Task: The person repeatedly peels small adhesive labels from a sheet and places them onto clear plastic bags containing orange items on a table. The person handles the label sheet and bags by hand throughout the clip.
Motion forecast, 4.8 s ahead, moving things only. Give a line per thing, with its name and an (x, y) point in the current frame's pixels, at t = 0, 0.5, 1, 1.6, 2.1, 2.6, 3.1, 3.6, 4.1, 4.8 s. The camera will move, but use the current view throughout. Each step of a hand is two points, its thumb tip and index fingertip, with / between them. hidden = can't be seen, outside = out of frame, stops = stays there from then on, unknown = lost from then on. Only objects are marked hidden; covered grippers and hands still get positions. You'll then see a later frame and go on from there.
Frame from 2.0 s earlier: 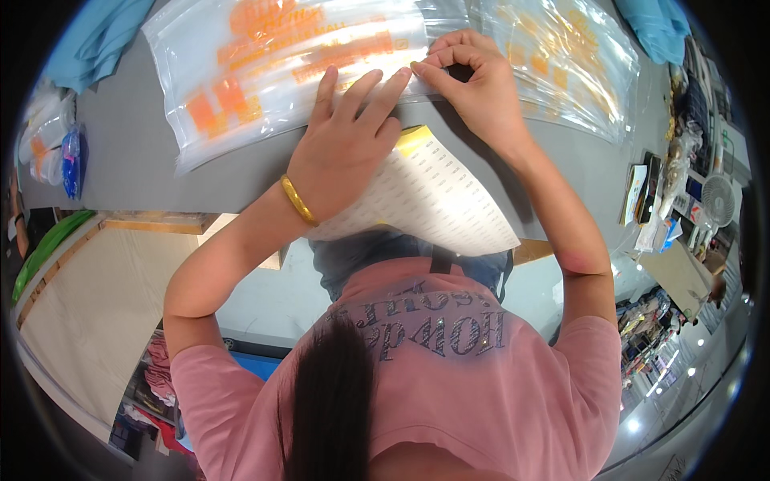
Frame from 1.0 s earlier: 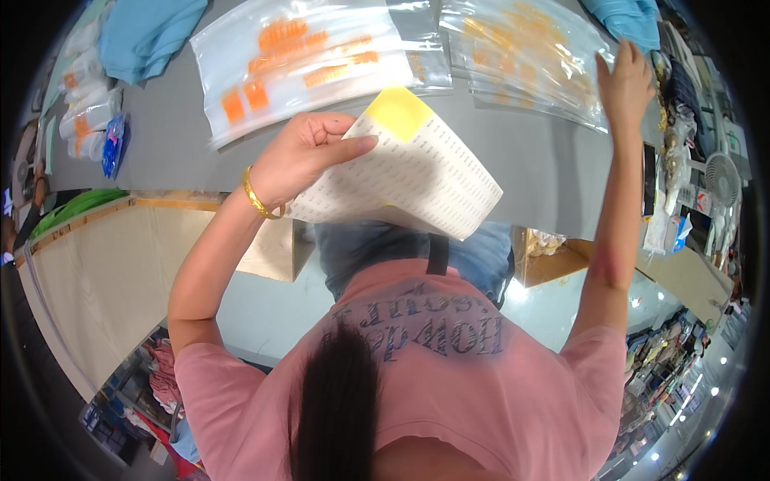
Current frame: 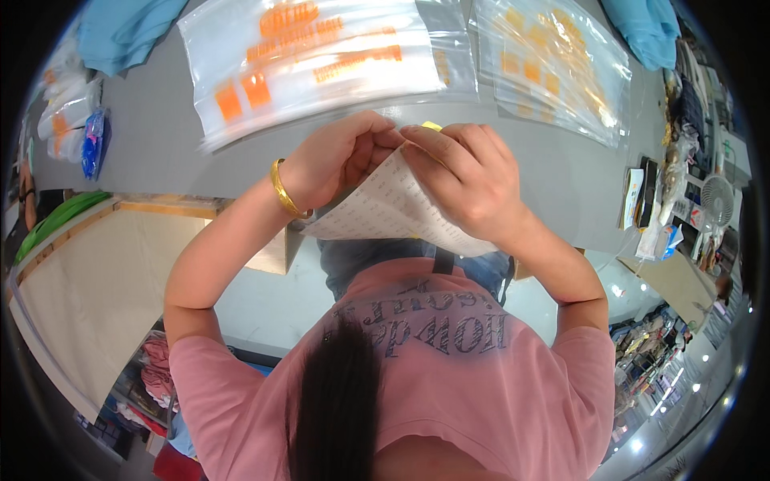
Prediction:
white label sheet with yellow backing: (391, 207) (397, 223) (422, 195) (415, 197) (412, 195) (406, 200) (402, 205) (416, 198) (410, 187) (402, 193)
clear plastic bag with orange print: (319, 58) (319, 58) (319, 58) (319, 58) (319, 58) (319, 58) (310, 57) (538, 53) (556, 61) (556, 61)
left hand: (383, 120)/(410, 142) (411, 149)/(425, 179) (393, 162)/(385, 167) (380, 133)/(374, 131) (380, 133)/(378, 127) (375, 137)/(366, 137) (370, 137)/(359, 139) (379, 149)/(388, 147) (386, 123)/(404, 138) (395, 135)/(407, 147)
right hand: (431, 174)/(418, 146) (415, 191)/(420, 183) (470, 183)/(477, 176) (415, 67)/(423, 68) (403, 74)/(416, 73) (410, 30)/(432, 30) (421, 18)/(424, 15) (585, 15)/(576, 15) (424, 144)/(418, 119) (416, 153)/(412, 140)

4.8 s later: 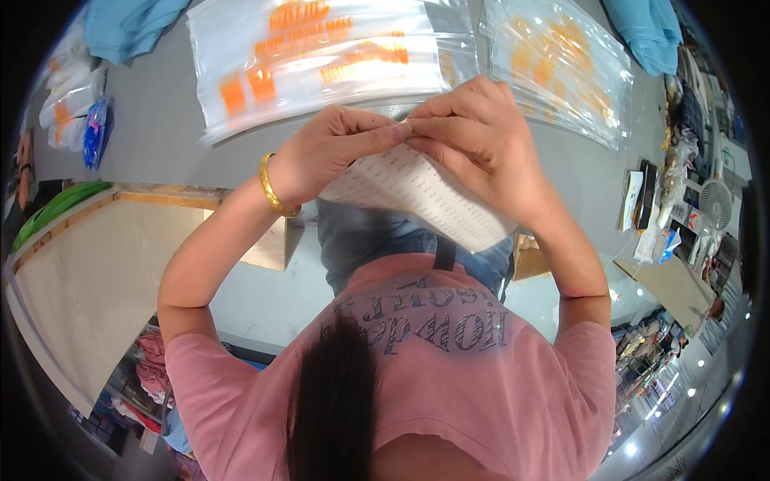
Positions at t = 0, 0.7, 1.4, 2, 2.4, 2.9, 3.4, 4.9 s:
white label sheet with yellow backing: (409, 186) (420, 179) (413, 179) (408, 178) (404, 173) (404, 178) (405, 177) (426, 172)
clear plastic bag with orange print: (322, 54) (322, 54) (322, 54) (322, 54) (317, 43) (311, 40) (312, 38) (565, 66)
left hand: (403, 129)/(414, 141) (380, 120)/(377, 114) (379, 121)/(382, 113) (368, 127)/(365, 124) (362, 122)/(352, 120) (365, 124)/(356, 123) (365, 124)/(355, 122) (397, 117)/(382, 117)
right hand: (424, 147)/(420, 134) (443, 56)/(445, 58) (424, 56)/(447, 48) (426, 20)/(431, 14) (402, 17)/(422, 14) (409, 7)/(419, 5) outside (492, 116)/(492, 105)

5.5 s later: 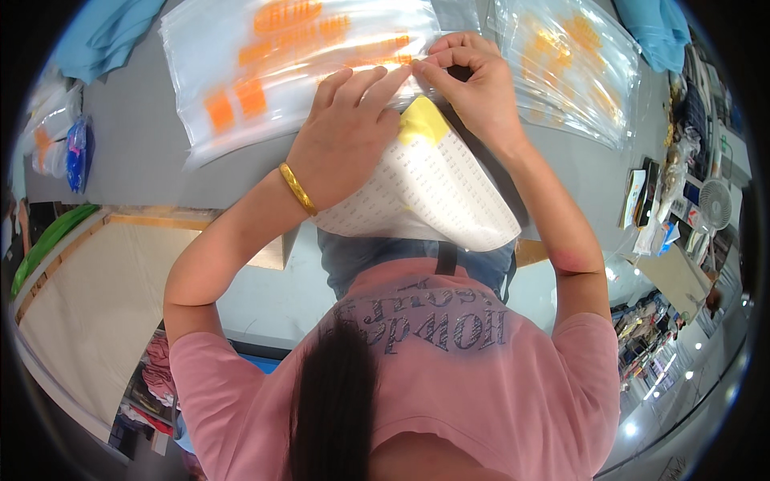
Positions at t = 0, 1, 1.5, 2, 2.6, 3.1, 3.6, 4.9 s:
white label sheet with yellow backing: (423, 186) (433, 185) (451, 187) (430, 193) (430, 193) (431, 189) (423, 201) (437, 209)
clear plastic bag with orange print: (307, 60) (348, 37) (570, 65) (570, 65) (570, 65) (570, 65) (570, 65) hidden
clear plastic bag with orange print: hidden hidden (311, 54) (311, 54) (311, 54) (311, 54) (309, 40) (572, 67)
left hand: (388, 129)/(381, 121) (384, 150)/(384, 150) (432, 130)/(438, 138) (420, 150)/(417, 163) (388, 135)/(379, 129) (393, 126)/(388, 117) (393, 151)/(388, 165) (428, 152)/(437, 152)
right hand: (422, 68)/(427, 68) outside (503, 131)/(503, 109) (472, 175)/(475, 166) (422, 68)/(428, 70) (421, 16)/(445, 15) outside (464, 160)/(459, 140)

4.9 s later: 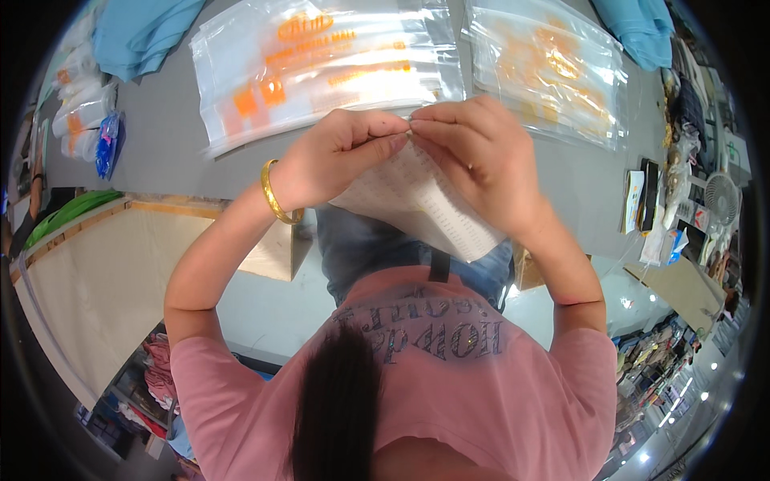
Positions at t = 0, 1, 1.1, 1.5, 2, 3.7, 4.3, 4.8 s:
white label sheet with yellow backing: (411, 195) (415, 182) (413, 182) (417, 180) (416, 187) (415, 181) (419, 177) (423, 190)
clear plastic bag with orange print: (325, 63) (325, 63) (325, 63) (325, 63) (320, 62) (550, 71) stops
left hand: (401, 143)/(412, 146) (387, 126)/(384, 117) (386, 130)/(385, 119) (390, 127)/(385, 118) (375, 164)/(379, 166) (378, 136)/(371, 131) (382, 129)/(381, 121) (382, 163)/(385, 162)
right hand: (434, 149)/(425, 129) (425, 65)/(429, 68) (422, 72)/(427, 73) (423, 65)/(445, 62) (419, 24)/(436, 19) (422, 74)/(427, 75) (419, 50)/(443, 46) outside

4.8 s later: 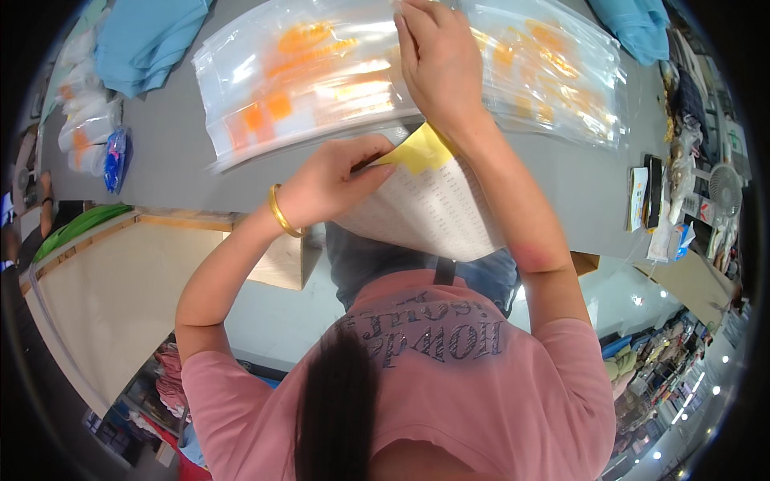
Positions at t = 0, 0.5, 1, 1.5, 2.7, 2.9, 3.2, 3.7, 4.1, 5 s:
white label sheet with yellow backing: (427, 198) (433, 185) (418, 200) (416, 195) (422, 196) (412, 197) (417, 199) (414, 198) (404, 207) (398, 195)
clear plastic bag with orange print: (315, 75) (539, 73) (545, 70) (545, 70) (545, 70) (545, 70) (545, 70) (545, 70) (545, 70) hidden
clear plastic bag with orange print: hidden (317, 80) (317, 80) (317, 80) (317, 80) (315, 81) (323, 84) (310, 70) (303, 55) (545, 70)
left hand: (386, 173)/(389, 172) (391, 143)/(399, 155) (399, 144)/(395, 149) (376, 146)/(370, 144) (374, 178)/(376, 170) (374, 177)/(380, 178) (377, 164)/(378, 185) (373, 163)/(371, 182) (372, 170)/(372, 187) (381, 137)/(390, 156)
right hand: (410, 4)/outside (579, 42)/(577, 28) (442, 158)/(441, 148) (428, 83)/(430, 86) (396, 33)/(413, 36) (405, 11)/(419, 8) (399, 9)/(423, 10) (384, 24)/(396, 35) (370, 7)/outside (423, 162)/(419, 149)

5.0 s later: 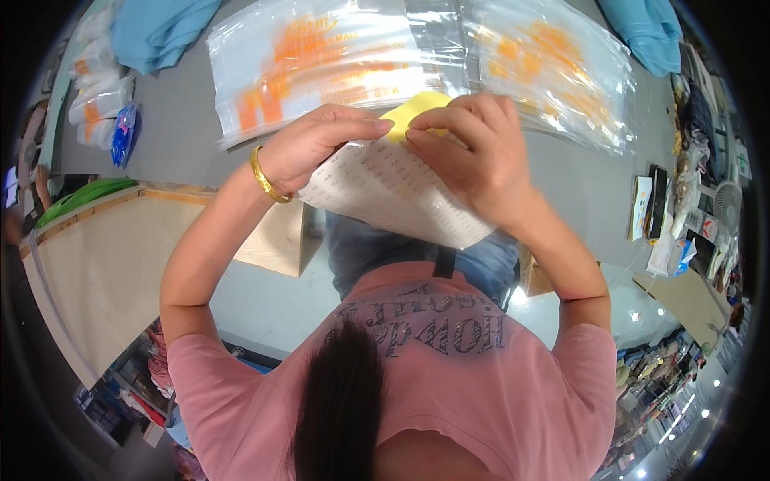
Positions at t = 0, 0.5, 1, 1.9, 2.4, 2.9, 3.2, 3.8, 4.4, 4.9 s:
white label sheet with yellow backing: (397, 180) (417, 177) (421, 176) (412, 182) (421, 167) (407, 173) (391, 172) (411, 182) (418, 187) (418, 184)
clear plastic bag with orange print: (331, 60) (331, 60) (331, 60) (321, 66) (535, 68) (552, 72) stops
left hand: (384, 122)/(392, 142) (386, 124)/(377, 121) (388, 132)/(381, 128) (379, 155)/(387, 156) (381, 122)/(401, 131) (406, 114)/(413, 133) (390, 113)/(407, 131) (376, 140)/(368, 133) (385, 150)/(377, 143) (385, 144)/(378, 135)
right hand: (425, 150)/(420, 135) (458, 54)/(459, 59) (415, 76)/(423, 77) (416, 18)/(431, 21) (564, 71)/(575, 46) (440, 140)/(437, 121) (426, 147)/(423, 133) (450, 63)/(449, 62) (407, 81)/(415, 83) (405, 39)/(427, 36)

